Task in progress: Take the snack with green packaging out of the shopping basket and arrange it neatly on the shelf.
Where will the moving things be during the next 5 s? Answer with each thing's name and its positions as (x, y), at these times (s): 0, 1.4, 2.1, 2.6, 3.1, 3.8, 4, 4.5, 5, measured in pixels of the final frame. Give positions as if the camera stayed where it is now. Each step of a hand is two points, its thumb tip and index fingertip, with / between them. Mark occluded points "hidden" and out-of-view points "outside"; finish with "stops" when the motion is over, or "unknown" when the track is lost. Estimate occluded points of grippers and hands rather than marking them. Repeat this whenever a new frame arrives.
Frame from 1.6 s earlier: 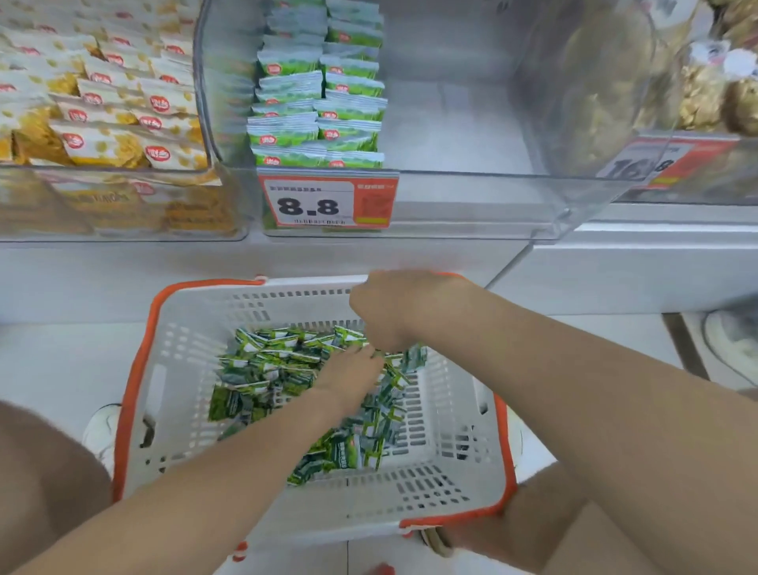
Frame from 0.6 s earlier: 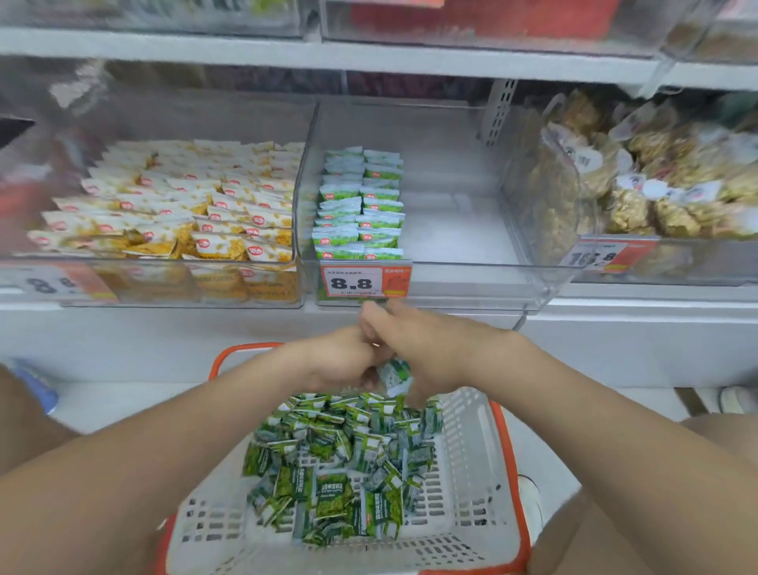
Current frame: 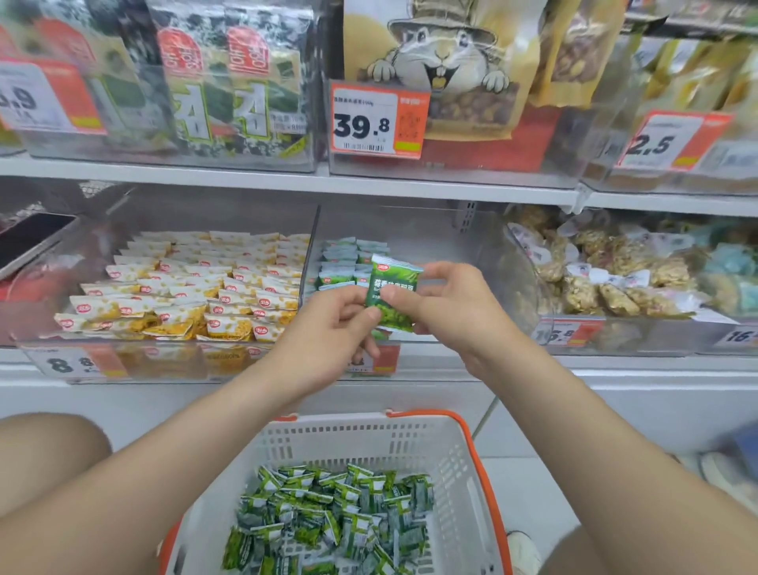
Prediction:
green snack packet: (392, 292) (396, 257) stops
green snack packet: hidden hidden hidden hidden hidden (367, 415) (376, 396) (387, 321) (410, 276)
left hand: (376, 311)/(389, 317) (348, 287)/(341, 298) (357, 446)/(339, 441) (286, 512)/(293, 509) (285, 530)/(282, 535) (340, 425)/(370, 418) (368, 424)/(377, 405) (389, 340)/(377, 328) (345, 289)/(332, 303)
right hand: (382, 289)/(407, 276) (416, 267)/(413, 268) (387, 406)/(395, 411) (421, 472)/(406, 477) (400, 470)/(387, 479) (373, 414)/(372, 406) (375, 395)/(373, 380) (387, 323)/(399, 305) (416, 270)/(419, 257)

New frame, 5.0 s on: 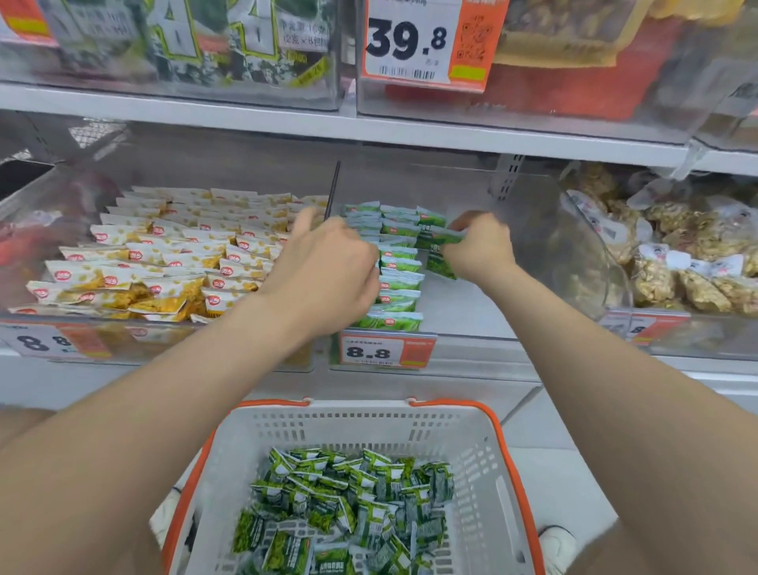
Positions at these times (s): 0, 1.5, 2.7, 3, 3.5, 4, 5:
green snack packet: hidden hidden (330, 484) (388, 431) (413, 339) (444, 244) (428, 245)
left hand: (369, 266)/(352, 282) (301, 457)/(300, 472) (316, 458)/(307, 480) (365, 417)/(369, 431) (403, 370)/(380, 382) (386, 268)/(383, 274) (379, 268)/(360, 285)
right hand: (450, 244)/(454, 228) (400, 474)/(412, 486) (406, 452)/(386, 453) (379, 451)/(380, 420) (395, 364)/(409, 326) (447, 240)/(466, 224) (437, 255)/(446, 262)

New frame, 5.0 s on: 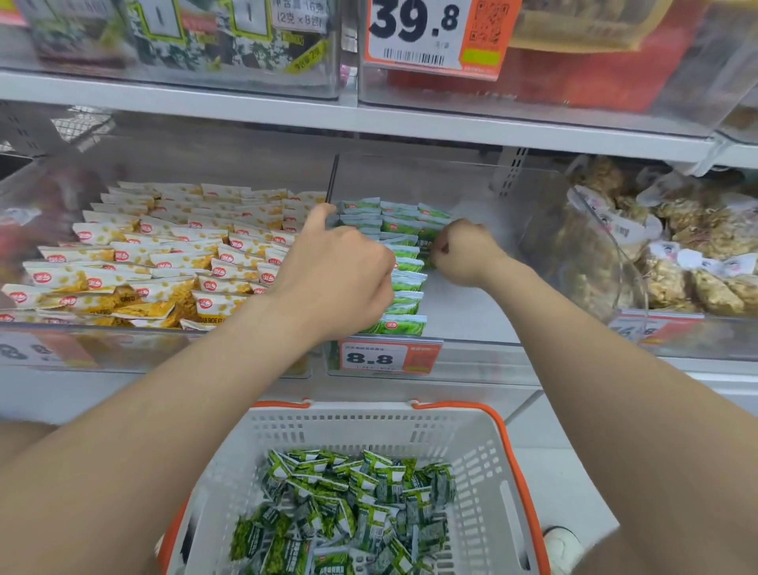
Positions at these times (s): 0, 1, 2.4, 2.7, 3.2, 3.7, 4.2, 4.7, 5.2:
green snack packet: hidden hidden (359, 477) (400, 393) (424, 272) (435, 253) stops
left hand: (382, 270)/(362, 287) (274, 467)/(286, 459) (355, 443)/(371, 447) (387, 453)/(402, 425) (423, 313)/(391, 317) (380, 273)/(367, 276) (378, 275)/(359, 290) (399, 328)/(372, 329) (318, 474)/(315, 486)
right hand: (440, 253)/(450, 261) (401, 486)/(388, 487) (385, 487)/(352, 446) (408, 370)/(432, 383) (417, 298)/(422, 277) (441, 261)/(453, 253) (439, 263)/(445, 274) (427, 359)/(431, 365) (414, 499)/(418, 510)

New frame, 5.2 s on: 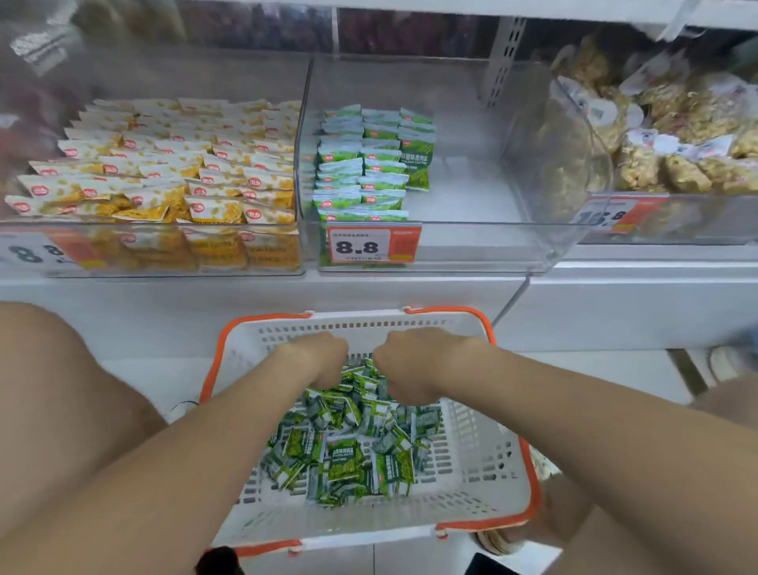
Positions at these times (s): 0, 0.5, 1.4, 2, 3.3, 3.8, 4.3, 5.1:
green snack packet: hidden hidden (375, 336) (390, 227) (413, 171) stops
left hand: (321, 367)/(319, 375) (315, 416)/(319, 417) (370, 315)/(387, 324) (383, 254)/(367, 248) (359, 167)/(352, 188) (377, 281)/(341, 287) (300, 399)/(304, 397) (290, 400)/(306, 392)
right hand: (402, 371)/(405, 376) (386, 371)/(378, 374) (383, 351)/(365, 314) (394, 210)/(399, 184) (426, 168)/(442, 179) (395, 293)/(398, 295) (394, 381)/(396, 390) (371, 372)/(366, 378)

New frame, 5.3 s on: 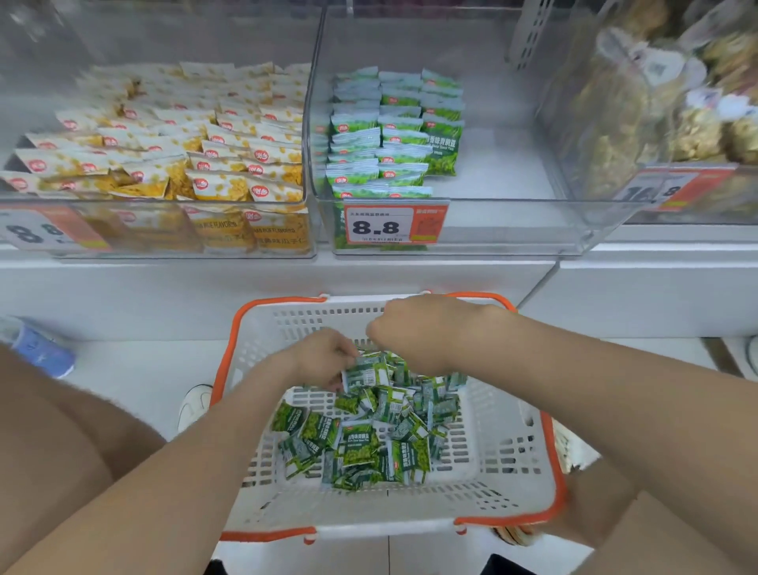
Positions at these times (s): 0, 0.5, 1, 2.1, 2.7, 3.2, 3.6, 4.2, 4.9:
green snack packet: (361, 375) (423, 262) (431, 204) (439, 156) (441, 144) stops
green snack packet: hidden (284, 419) (284, 419) (284, 419) (284, 419) (315, 399) (340, 382) (380, 356) (437, 66)
left hand: (348, 359)/(347, 365) (407, 223)/(406, 250) (404, 137)/(375, 200) (387, 148)/(368, 177) (354, 327)/(330, 339) (267, 413)/(279, 409) (271, 414)/(284, 405) (360, 334)/(351, 335) (394, 107)/(389, 108)
right hand: (413, 336)/(394, 339) (432, 253)/(437, 237) (421, 184)/(432, 184) (458, 150)/(473, 167) (410, 366)/(418, 374) (376, 376)/(378, 387) (373, 378)/(374, 387) (399, 306)/(415, 302) (416, 74)/(426, 91)

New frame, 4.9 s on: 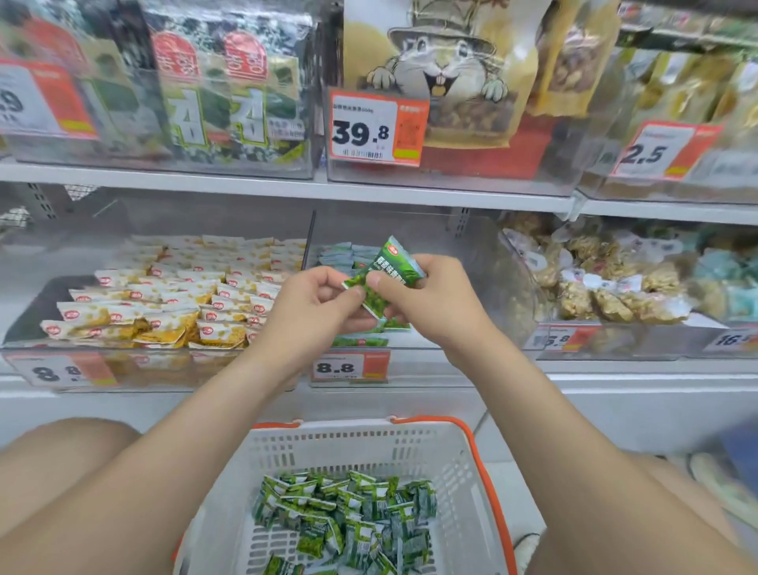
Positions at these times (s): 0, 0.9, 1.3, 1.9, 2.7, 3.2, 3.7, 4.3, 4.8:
green snack packet: (385, 276) (402, 317) stops
green snack packet: hidden hidden hidden hidden hidden (327, 527) (379, 398) (390, 345) (402, 326)
left hand: (359, 293)/(355, 294) (380, 331)/(368, 333) (379, 329)/(369, 336) (315, 513)/(314, 490) outside (326, 514)/(314, 513) (370, 371)/(367, 397) (369, 312)/(355, 333) (367, 326)/(357, 333)
right hand: (372, 279)/(379, 286) (399, 319)/(414, 294) (398, 317)/(415, 317) (354, 448)/(363, 448) (351, 534)/(346, 541) (379, 478)/(358, 474) (380, 405)/(386, 399) (385, 332)/(402, 322) (397, 322)/(414, 309)

